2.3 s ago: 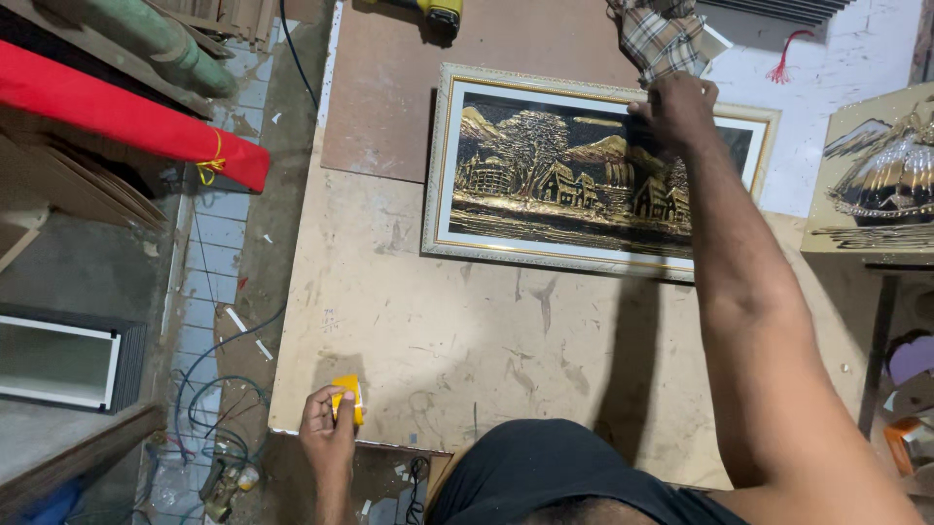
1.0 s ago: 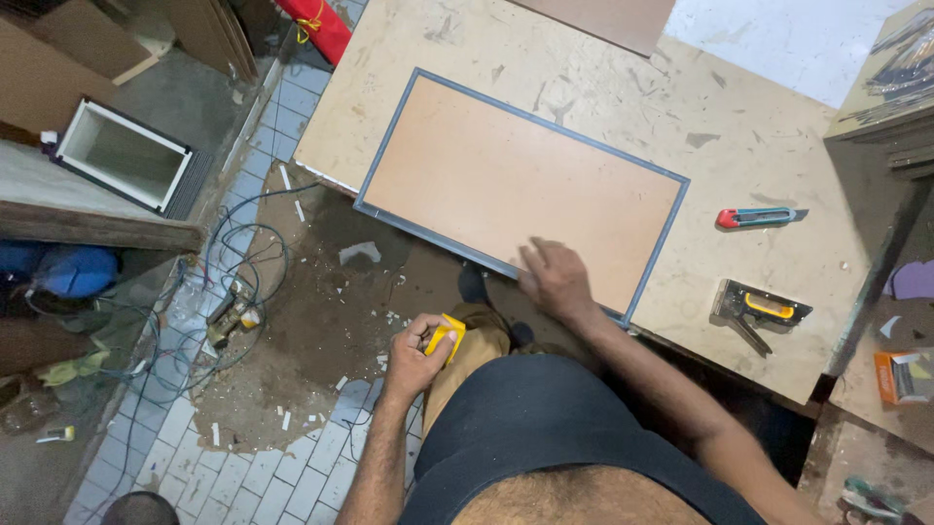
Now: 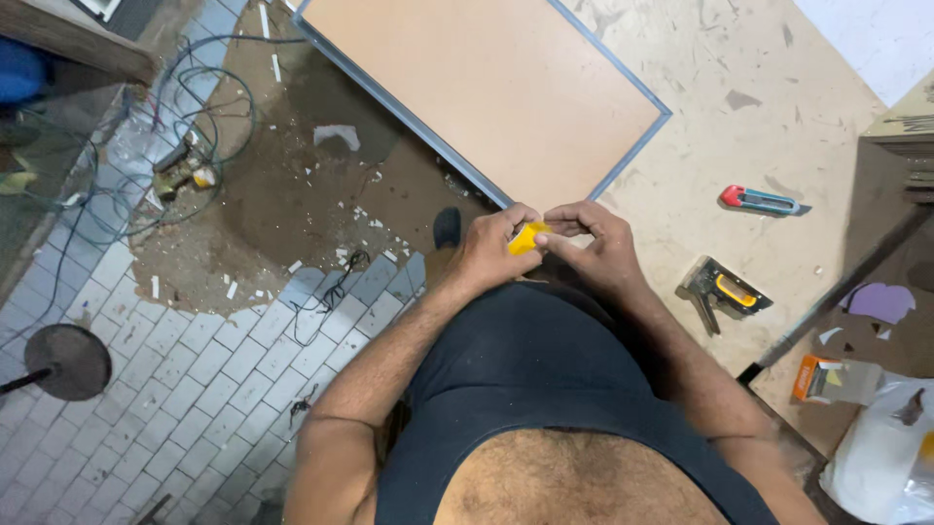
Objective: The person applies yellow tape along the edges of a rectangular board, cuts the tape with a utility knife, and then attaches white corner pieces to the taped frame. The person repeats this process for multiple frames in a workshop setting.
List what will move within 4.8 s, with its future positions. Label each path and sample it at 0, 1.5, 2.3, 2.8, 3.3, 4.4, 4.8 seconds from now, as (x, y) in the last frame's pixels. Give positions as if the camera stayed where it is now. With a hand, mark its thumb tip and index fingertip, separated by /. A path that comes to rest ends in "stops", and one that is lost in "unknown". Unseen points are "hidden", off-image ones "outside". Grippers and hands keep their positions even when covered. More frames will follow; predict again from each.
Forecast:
roll of yellow tape: (525, 239) (524, 239) (526, 231) (525, 233) (520, 232) (507, 238) (485, 204)
teal and red utility knife: (762, 201) (762, 201) (762, 201) (762, 201) (701, 187) (590, 237) (563, 140)
left hand: (541, 250)/(535, 220) (539, 222)/(533, 231) (542, 211)/(537, 224) (540, 217)/(535, 228) (534, 215)/(527, 222) (513, 222)/(510, 223) (522, 211)/(502, 191)
right hand: (547, 238)/(555, 217) (646, 114)/(654, 112) (584, 211)/(577, 167) (726, 134)/(765, 116) (697, 198)/(736, 174) (568, 224)/(579, 219) (543, 171)/(532, 147)

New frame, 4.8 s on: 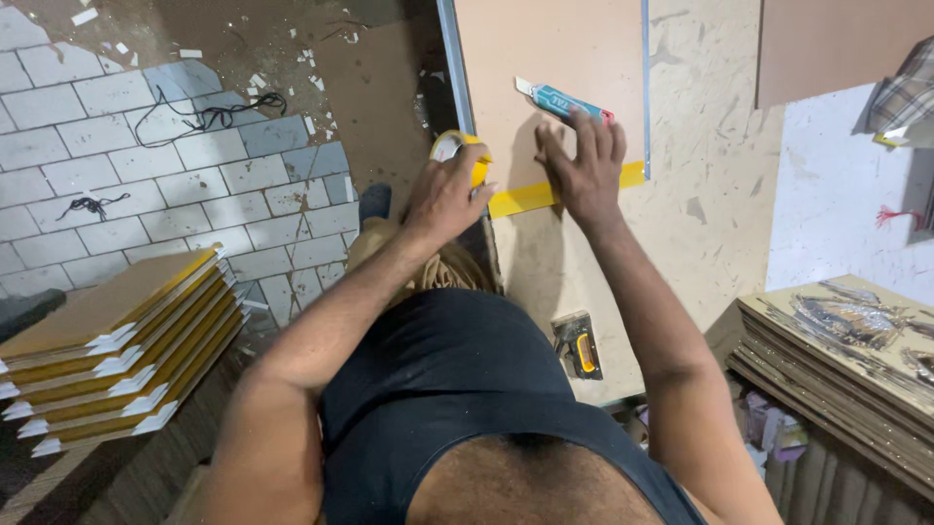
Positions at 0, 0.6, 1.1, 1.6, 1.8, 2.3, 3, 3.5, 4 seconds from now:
rectangular picture frame with brown backing board: (552, 66) (552, 66) (552, 66) (552, 66) (545, 1) outside (657, 46) stops
roll of yellow tape: (460, 157) (473, 148) (471, 148) (471, 175) (529, 181) (603, 162) (600, 152) outside outside
left hand: (496, 186)/(485, 154) (488, 196)/(496, 167) (481, 198)/(496, 165) (486, 215)/(500, 187) (530, 220)/(555, 190) (602, 186)/(618, 163) (591, 173)/(640, 147) outside outside
right hand: (540, 158)/(544, 127) (607, 173)/(597, 150) (523, 193)/(515, 169) (706, 143)/(730, 123) (672, 169)/(729, 157) (594, 210)/(648, 201) (597, 152)/(599, 150) (599, 256)/(598, 257) (584, 110)/(584, 106)

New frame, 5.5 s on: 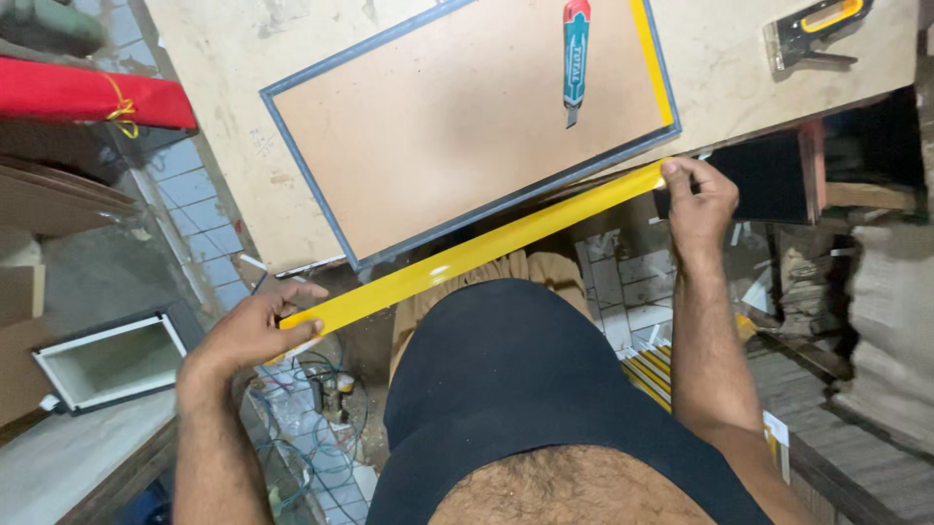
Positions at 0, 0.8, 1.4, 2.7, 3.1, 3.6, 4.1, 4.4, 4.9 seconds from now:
roll of yellow tape: (296, 330) (363, 280) (365, 277) (366, 258) (365, 261) (369, 272) (391, 255) (393, 253) (393, 247)
teal and red utility knife: (575, 58) (575, 58) (575, 58) (575, 58) (575, 58) (600, 42) (429, 237) (426, 266) (472, 278)
left hand: (311, 328)/(316, 301) (382, 277)/(368, 277) (383, 260)/(379, 266) (385, 242)/(380, 249) (386, 242)/(381, 251) (390, 249)/(385, 256) (399, 245)/(391, 244) (396, 239)/(391, 241) (397, 236)/(395, 235)
right hand: (666, 166)/(665, 164) (696, 133)/(700, 136) (704, 122)/(707, 122) (451, 247)/(442, 205) (519, 224)/(520, 171) (628, 62)/(615, 36) (425, 237)/(427, 220) (415, 270)/(430, 259) (443, 272)/(456, 265)

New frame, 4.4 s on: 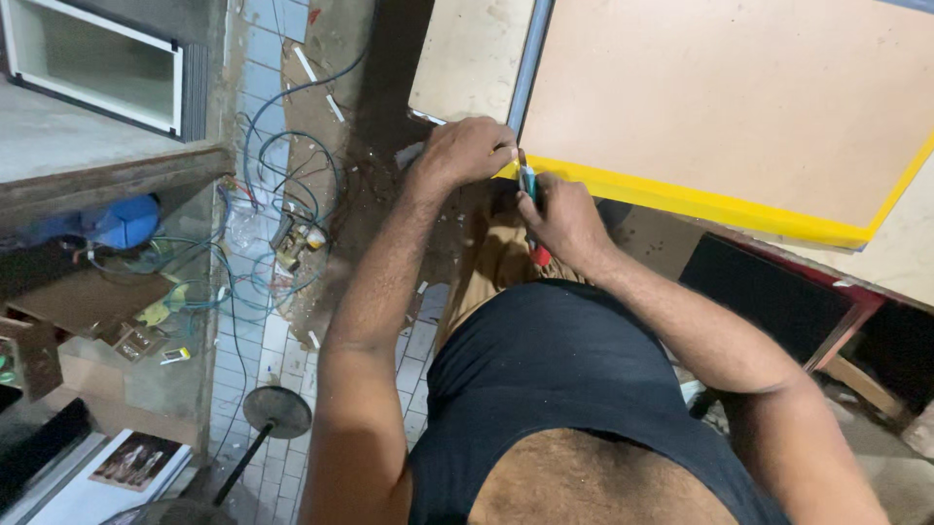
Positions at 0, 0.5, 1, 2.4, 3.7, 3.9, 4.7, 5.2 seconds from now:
roll of yellow tape: (499, 163) (505, 159) (476, 147) (547, 128) (575, 231) (592, 229) (581, 249) (581, 244)
teal and red utility knife: (531, 201) (550, 244) (680, 228) stops
left hand: (515, 153)/(505, 150) (519, 151)/(513, 148) (505, 159)/(486, 121) (556, 158)/(574, 135) (586, 229)/(575, 213) (605, 226)/(594, 207) (601, 244)/(587, 240) (602, 231)/(588, 228)
right hand: (520, 198)/(537, 197) (547, 220)/(556, 220) (585, 153)/(581, 130) (904, 224)/(908, 210) (604, 199)/(613, 183) (611, 206)/(612, 194) (662, 45)/(668, 40) (664, 42)/(672, 35)

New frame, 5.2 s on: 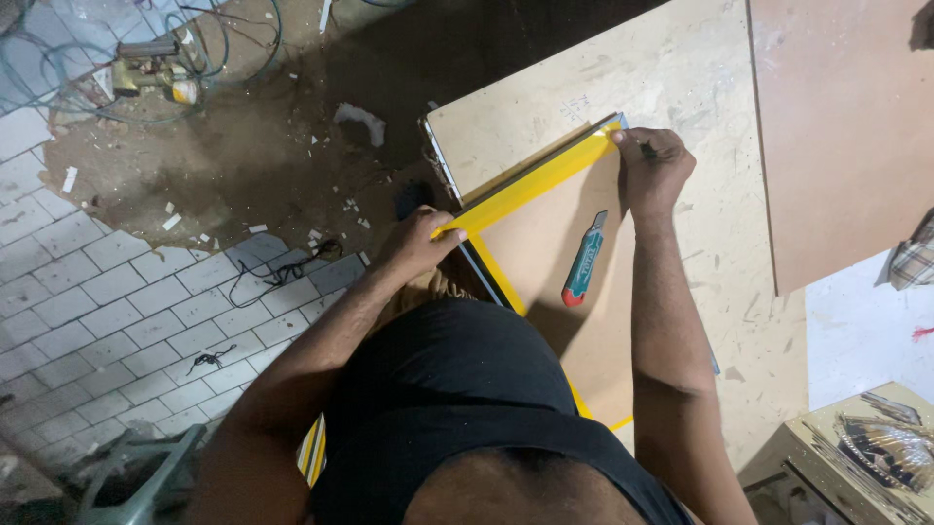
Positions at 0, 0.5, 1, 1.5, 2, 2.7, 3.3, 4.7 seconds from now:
roll of yellow tape: (438, 230) (448, 229) (447, 224) (445, 220) (446, 223) (432, 211) (460, 222) (576, 319)
teal and red utility knife: (584, 262) (584, 262) (578, 249) (486, 254) (492, 263) (532, 281) (566, 296) (566, 296)
left hand: (462, 234)/(452, 223) (470, 231)/(458, 222) (466, 227)/(451, 227) (465, 222)/(458, 219) (462, 226)/(456, 221) (464, 232)/(447, 207) (493, 237)/(475, 201) (584, 332)/(601, 309)
right hand: (617, 137)/(624, 138) (557, 173)/(641, 140) (551, 240)/(606, 231) (484, 262)/(495, 248) (491, 273)/(506, 264) (481, 242)/(466, 220) (621, 188)/(618, 185) (592, 321)/(602, 328)

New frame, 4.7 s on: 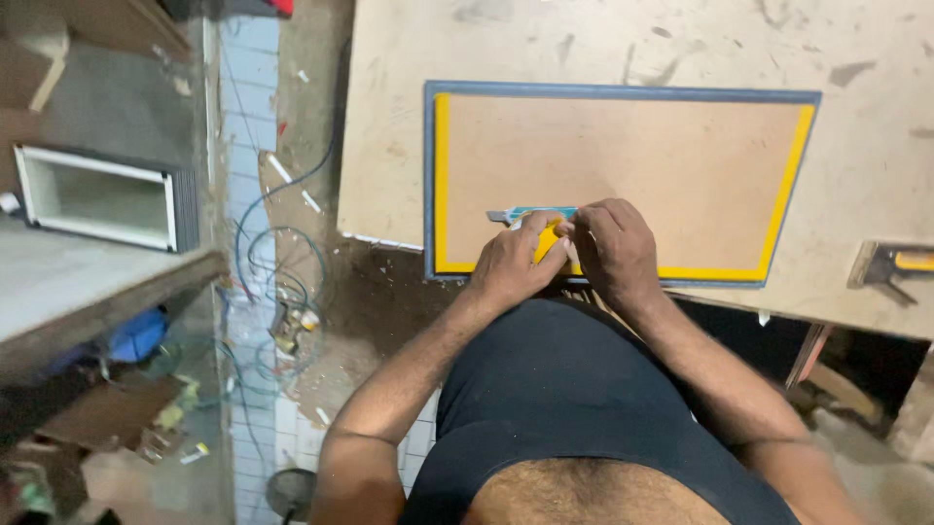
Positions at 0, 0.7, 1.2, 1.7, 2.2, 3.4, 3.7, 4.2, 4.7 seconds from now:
roll of yellow tape: (550, 244) (517, 108) (514, 104) (513, 109) (528, 109) (404, 112) (410, 111) (410, 108) (412, 103)
teal and red utility knife: (537, 216) (537, 216) (537, 216) (537, 216) (537, 216) (537, 216) (537, 216) (537, 216) (460, 163)
left hand: (568, 244)/(561, 210) (535, 117)/(519, 100) (527, 112)/(514, 99) (528, 118)/(515, 105) (542, 119)/(543, 95) (416, 124)/(417, 115) (420, 122)/(420, 116) (420, 122)/(409, 117) (422, 119)/(419, 114)
right hand: (566, 228)/(578, 223) (804, 113)/(811, 120) (798, 108)/(814, 112) (605, 178)/(650, 114) (701, 146)/(775, 106) (714, 139)/(780, 103) (630, 130)/(709, 105) (452, 210)/(485, 130) (455, 181)/(476, 180)

